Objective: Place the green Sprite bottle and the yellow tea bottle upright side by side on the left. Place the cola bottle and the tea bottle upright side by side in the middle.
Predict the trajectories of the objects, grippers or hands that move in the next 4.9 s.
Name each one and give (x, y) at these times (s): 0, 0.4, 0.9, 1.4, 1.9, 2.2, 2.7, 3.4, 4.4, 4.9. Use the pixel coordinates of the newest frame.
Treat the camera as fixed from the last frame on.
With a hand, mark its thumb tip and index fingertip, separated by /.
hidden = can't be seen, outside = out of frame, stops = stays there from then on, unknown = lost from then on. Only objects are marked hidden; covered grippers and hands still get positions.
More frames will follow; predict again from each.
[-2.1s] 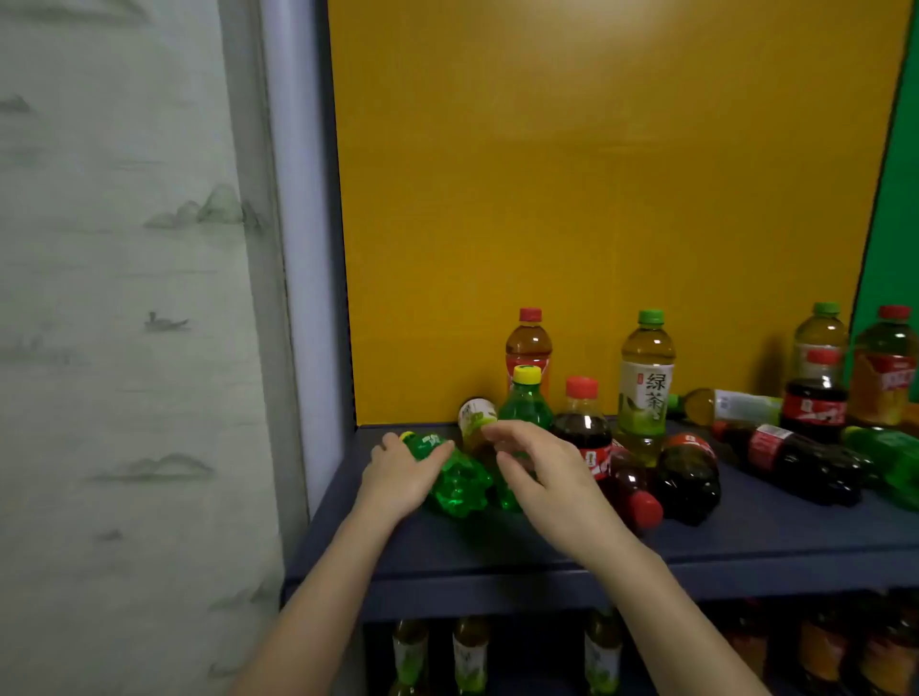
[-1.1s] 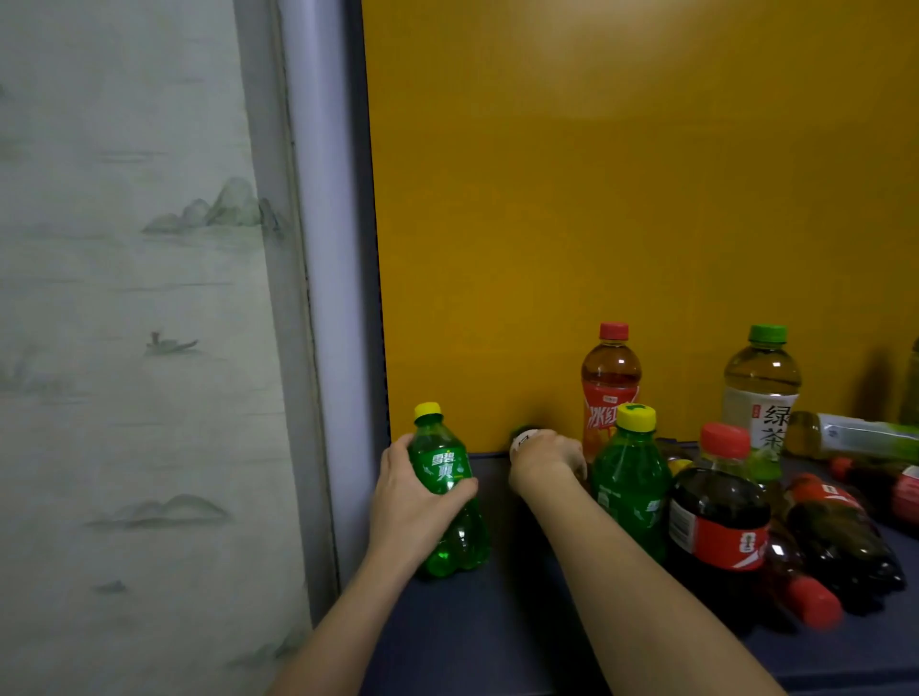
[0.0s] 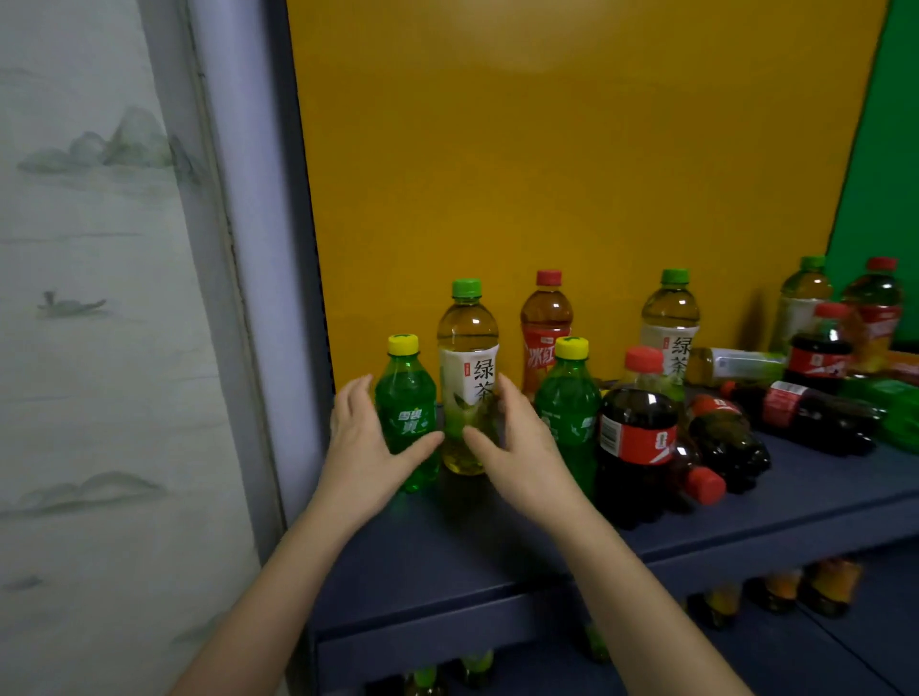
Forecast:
iced black tea bottle with red cap: (686, 462) (686, 462) (686, 462) (686, 462) (688, 411) (727, 407) (716, 361) (661, 363) (649, 361) (649, 361)
small cola bottle with red label: (727, 439) (727, 439) (727, 439) (707, 442) (730, 437) (746, 422) (741, 396) (730, 396) (707, 404) (707, 404)
left hand: (438, 433)/(376, 370) (592, 490)/(586, 493) (797, 518)/(762, 458) (700, 541)/(647, 459) (701, 492)/(664, 424) (728, 428)/(693, 379) (723, 317)/(683, 309) (687, 305)/(611, 290) (836, 364)/(767, 372) (806, 382)/(762, 398)
right hand: (460, 422)/(485, 360) (691, 509)/(658, 491) (778, 410)/(775, 408) (708, 399)/(720, 389) (727, 406)/(711, 388) (745, 407)/(737, 359) (739, 414)/(754, 354) (742, 420)/(746, 362) (822, 329)/(794, 327) (754, 367)/(743, 369)

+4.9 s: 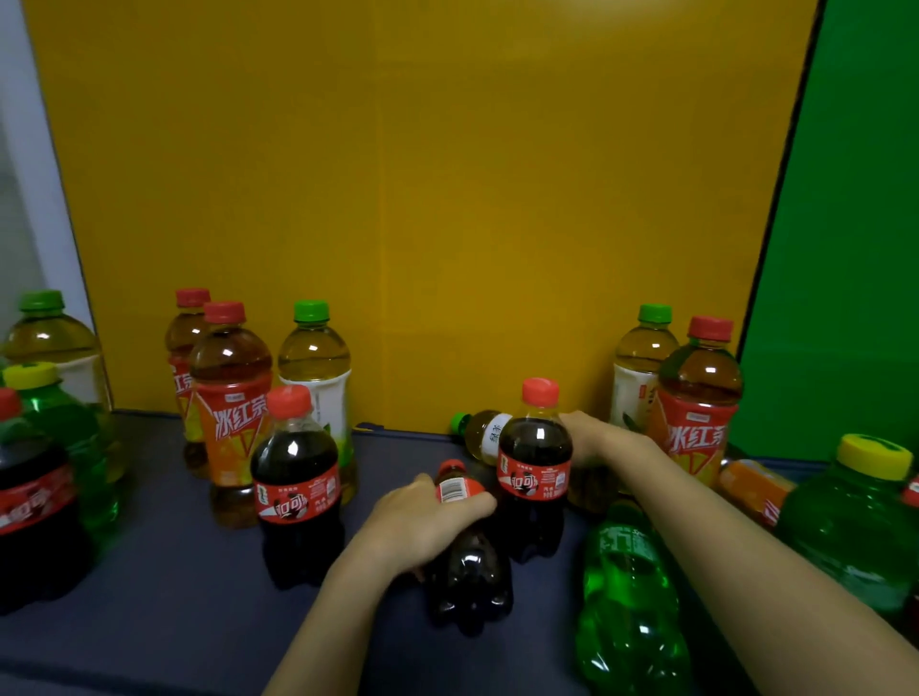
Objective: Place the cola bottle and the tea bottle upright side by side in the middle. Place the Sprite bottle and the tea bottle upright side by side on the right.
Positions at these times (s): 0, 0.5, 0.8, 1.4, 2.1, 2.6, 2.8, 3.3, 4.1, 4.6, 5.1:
small cola bottle with red label: (465, 545) (449, 468) stops
green tea bottle with white label: (491, 435) (535, 368) (557, 372) (550, 387) stops
small green Sprite bottle with yellow cap: (629, 603) (629, 603) (629, 603) (629, 603) (621, 611) (593, 596) (604, 598) (633, 579) (669, 532) (659, 528) (659, 528)
iced black tea bottle with red cap: (757, 491) (757, 491) (757, 491) (757, 491) (757, 491) (757, 491) (846, 575) (865, 504) (807, 421) (822, 440) (822, 440)
left hand: (494, 493)/(451, 501) (490, 467)/(431, 401) (492, 477)/(435, 402) (486, 505)/(446, 451) (696, 534)/(610, 524) (708, 563)/(595, 521) (739, 575)/(608, 534) (754, 559)/(640, 527) (784, 597)/(672, 479) (781, 615)/(735, 564) outside
right hand: (539, 454)/(538, 453) (521, 407)/(548, 379) (529, 417)/(560, 382) (597, 442)/(601, 401) outside (896, 535)/(789, 495) (841, 532)/(765, 525) (888, 554)/(814, 463) (788, 425)/(784, 390) outside outside

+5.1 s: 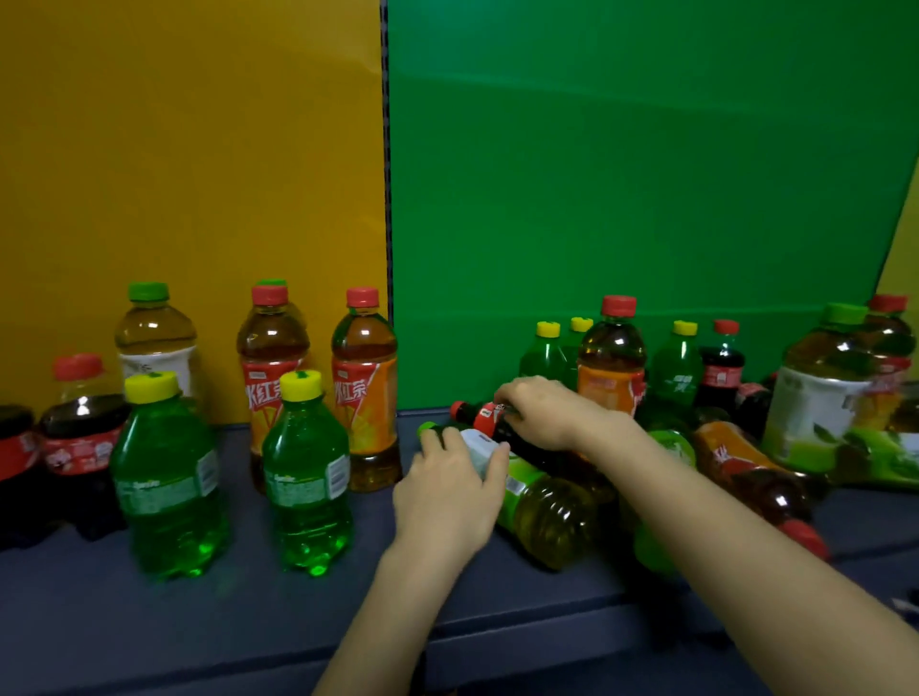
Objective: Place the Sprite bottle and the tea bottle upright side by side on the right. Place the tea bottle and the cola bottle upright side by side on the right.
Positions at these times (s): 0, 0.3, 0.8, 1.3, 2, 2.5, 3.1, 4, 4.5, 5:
green tea bottle with white label: (514, 492) (509, 486) (479, 498) (459, 451) (452, 424) stops
small cola bottle with red label: (517, 435) (509, 431) (499, 438) (485, 411) (501, 408) stops
green tea bottle with white label: (666, 459) (666, 459) (666, 459) (666, 459) (666, 459) (666, 459) (666, 478) (678, 441) (677, 407) (677, 404)
iced black tea bottle with red cap: (754, 478) (754, 478) (754, 478) (754, 478) (754, 478) (754, 478) (754, 478) (775, 430) (734, 412) (747, 412)
left hand: (508, 437)/(460, 427) (529, 446)/(433, 433) (496, 454)/(438, 451) (493, 442)/(401, 386) (484, 453)/(420, 394) (462, 443)/(405, 392) (738, 517)/(661, 437) (780, 460)/(701, 400) (760, 377)/(693, 324) (729, 374)/(670, 320)
right hand: (508, 409)/(499, 400) (502, 419)/(503, 402) (489, 454)/(501, 413) (469, 425)/(491, 397) (479, 443)/(512, 389) (527, 450)/(537, 392) (814, 461)/(746, 445) (781, 474)/(760, 393) (739, 402)/(735, 351) (776, 409)/(745, 362)

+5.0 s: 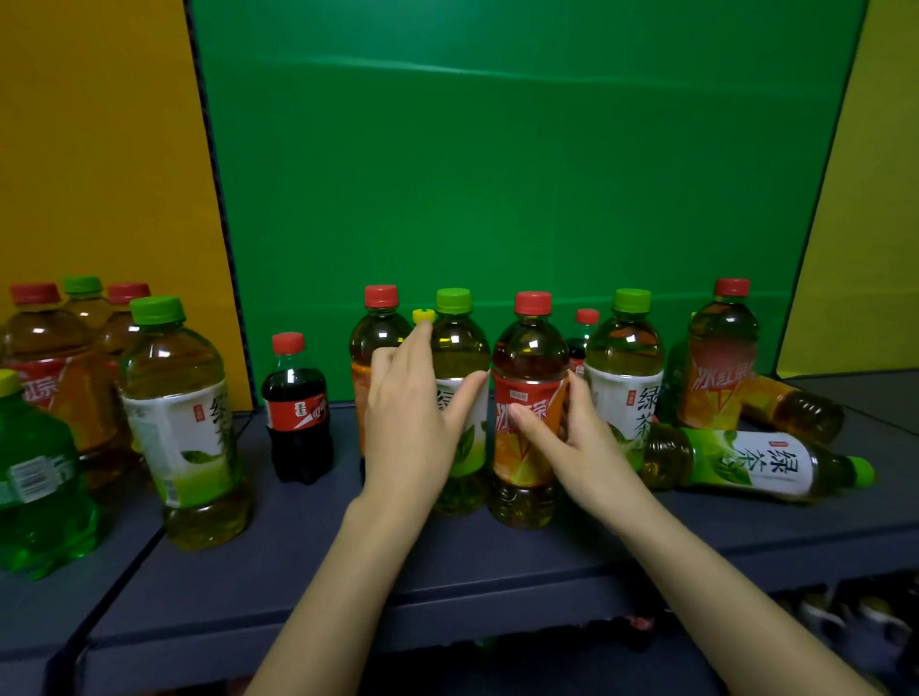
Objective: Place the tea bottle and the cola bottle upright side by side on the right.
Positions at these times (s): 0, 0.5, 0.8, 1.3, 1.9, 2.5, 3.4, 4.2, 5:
green tea bottle with white label: (754, 462) (754, 462) (754, 462) (754, 462) (754, 470) (783, 409) (673, 388) (647, 389) (648, 389)
iced black tea bottle with red cap: (783, 406) (783, 406) (783, 406) (783, 406) (758, 401) (837, 367) (846, 364) stops
small cola bottle with red label: (623, 399) (623, 399) (623, 399) (623, 399) (623, 399) hidden hidden hidden (657, 407)
left hand: (481, 369)/(425, 311) (514, 428)/(508, 427) (701, 520)/(689, 517) (788, 506)/(760, 436) (745, 497)/(738, 434) (842, 453)/(766, 401) (722, 412)/(643, 383) (685, 411)/(623, 380) (684, 416)/(627, 379)
right hand: (509, 408)/(531, 356) (570, 465)/(568, 421) (727, 484)/(714, 477) (845, 412)/(840, 412) (746, 406)/(761, 383) (800, 397)/(849, 353) (707, 441)/(690, 384) (606, 399)/(609, 371) (650, 406)/(645, 375)

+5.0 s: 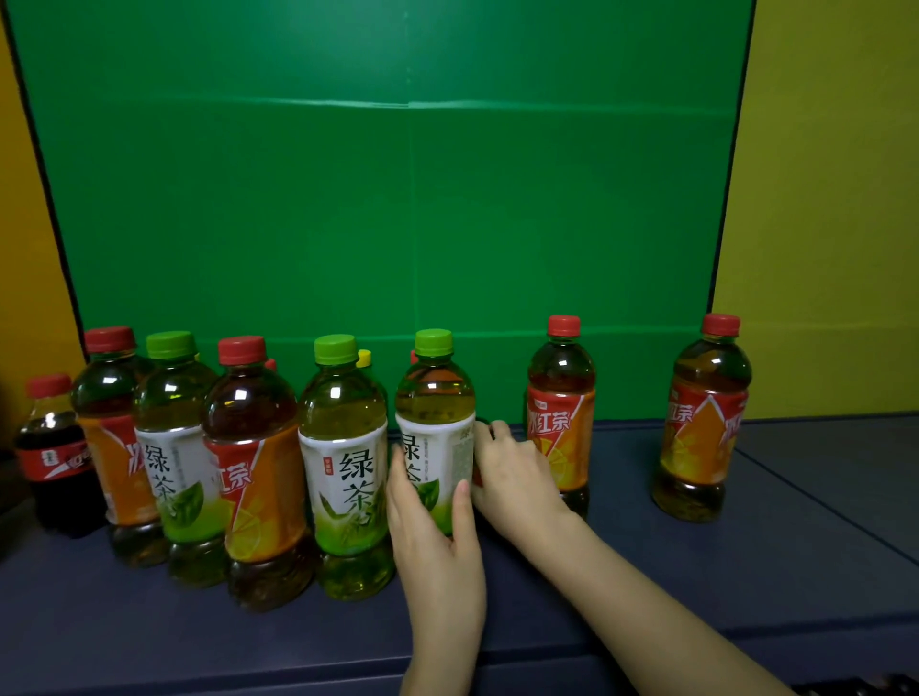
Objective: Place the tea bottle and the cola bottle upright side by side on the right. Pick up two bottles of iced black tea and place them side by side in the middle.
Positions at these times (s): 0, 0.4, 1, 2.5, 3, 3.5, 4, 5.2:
green tea bottle with white label: (435, 445) (435, 445) (433, 446) (410, 454) stops
iced black tea bottle with red cap: (704, 419) (704, 419) (704, 419) (704, 419) (714, 423) (681, 440) (252, 601) outside
small cola bottle with red label: (481, 462) (494, 464) (493, 446) (500, 451) (500, 451) (500, 451) (500, 451) hidden
iced black tea bottle with red cap: (560, 416) (560, 416) (560, 416) (560, 416) (588, 433) (524, 457) outside hidden
left hand: (462, 480)/(399, 434) (461, 479)/(398, 433) (450, 489)/(400, 429) (624, 450)/(545, 387) (626, 457)/(568, 432) (595, 485)/(512, 439) outside unknown
right hand: (467, 462)/(474, 424) (469, 479)/(479, 418) (465, 435)/(506, 402) (691, 429)/(766, 357) (675, 465)/(696, 421) (683, 503)/(634, 436) outside/(236, 575) outside

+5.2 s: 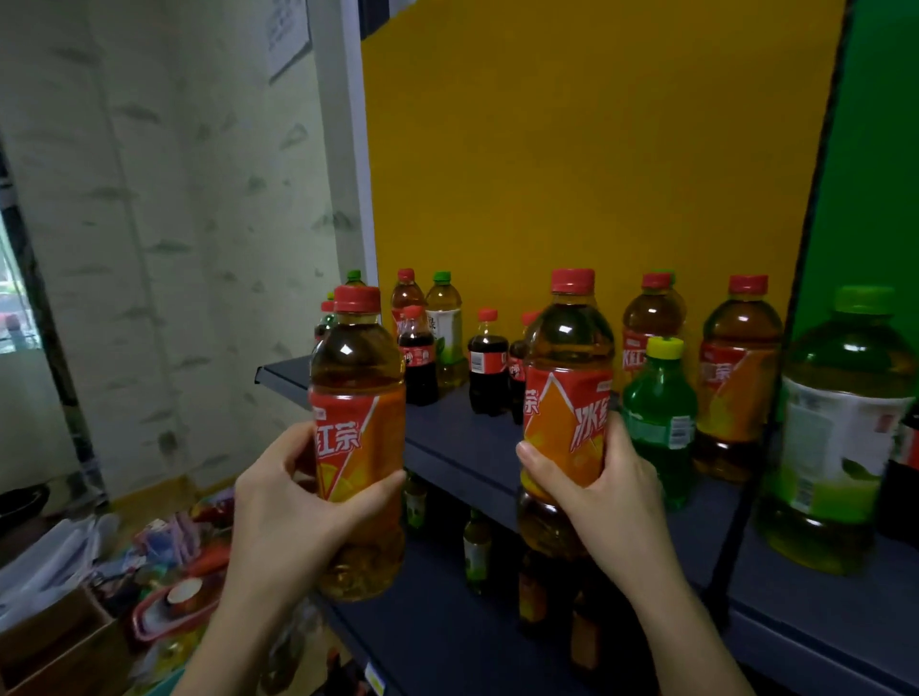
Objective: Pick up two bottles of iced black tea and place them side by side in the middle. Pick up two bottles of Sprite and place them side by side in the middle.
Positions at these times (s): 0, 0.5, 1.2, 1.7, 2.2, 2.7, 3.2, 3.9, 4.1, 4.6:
small green Sprite bottle with yellow cap: (565, 394) (565, 394) (565, 394) (565, 394) (565, 394) (555, 395) (544, 400) (599, 419) (769, 506) hidden
iced black tea bottle with red cap: (567, 413) (590, 389) (714, 415) (675, 394) (633, 367) (633, 367) (633, 367) (633, 367) (633, 367) hidden
iced black tea bottle with red cap: (358, 442) (459, 376) (503, 359) (499, 355) (498, 358) (498, 358) (498, 358) (498, 358) hidden hidden
small green Sprite bottle with yellow cap: (661, 423) (661, 423) (661, 423) (661, 423) (661, 423) (627, 416) (628, 433) (835, 550) outside hidden
left hand: (415, 489)/(364, 428) (482, 402)/(466, 371) (521, 396)/(493, 352) (512, 388)/(483, 349) (571, 420)/(531, 340) (570, 411)/(555, 360) (553, 434)/(542, 369) (592, 475)/(606, 410) (789, 608)/(785, 499) unknown
right hand: (523, 455)/(562, 407) (548, 437)/(602, 409) (647, 436)/(763, 436) (628, 424)/(716, 405) (579, 398)/(615, 342) (572, 386)/(620, 324) (545, 411)/(610, 356) (647, 503)/(764, 497) outside unknown

